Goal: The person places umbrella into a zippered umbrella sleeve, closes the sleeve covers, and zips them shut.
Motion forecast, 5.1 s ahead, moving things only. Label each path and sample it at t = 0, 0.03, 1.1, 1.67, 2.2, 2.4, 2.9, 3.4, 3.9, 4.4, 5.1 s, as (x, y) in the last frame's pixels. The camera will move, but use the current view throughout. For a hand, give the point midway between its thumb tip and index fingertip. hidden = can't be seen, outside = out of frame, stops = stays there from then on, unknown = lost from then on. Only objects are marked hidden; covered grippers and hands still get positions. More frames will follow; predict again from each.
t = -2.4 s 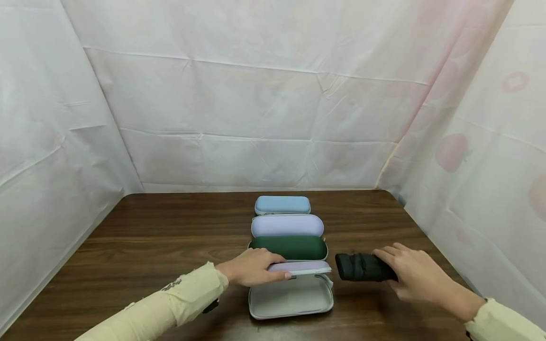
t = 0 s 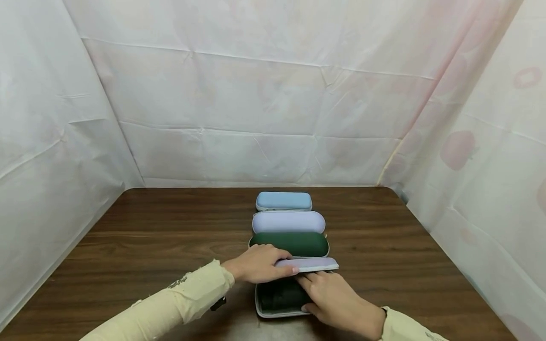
mauve rectangular zippered case: (296, 287) (296, 287) (296, 293) (296, 292) (296, 293) (296, 292) (295, 292) (295, 291) (297, 295) (300, 298) (301, 299)
left hand: (294, 268) (294, 268) (297, 295) (276, 275) (264, 280) (257, 281) (249, 281) (241, 296) (249, 305) (256, 306) (256, 304)

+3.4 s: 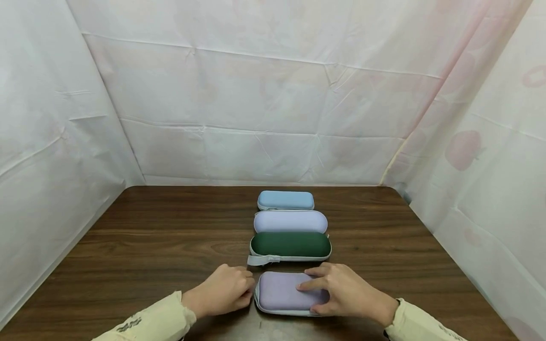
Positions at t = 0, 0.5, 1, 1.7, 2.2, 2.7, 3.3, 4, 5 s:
mauve rectangular zippered case: (296, 294) (298, 298) (302, 301) (303, 302) (304, 304) (300, 305) (294, 307) (298, 301) (298, 292)
left hand: (242, 298) (249, 308) (257, 309) (257, 307) (265, 304) (269, 306) (266, 305) (250, 300) (258, 320)
right hand: (304, 302) (299, 306) (299, 295) (290, 303) (290, 299) (301, 307) (304, 305) (306, 300) (303, 291)

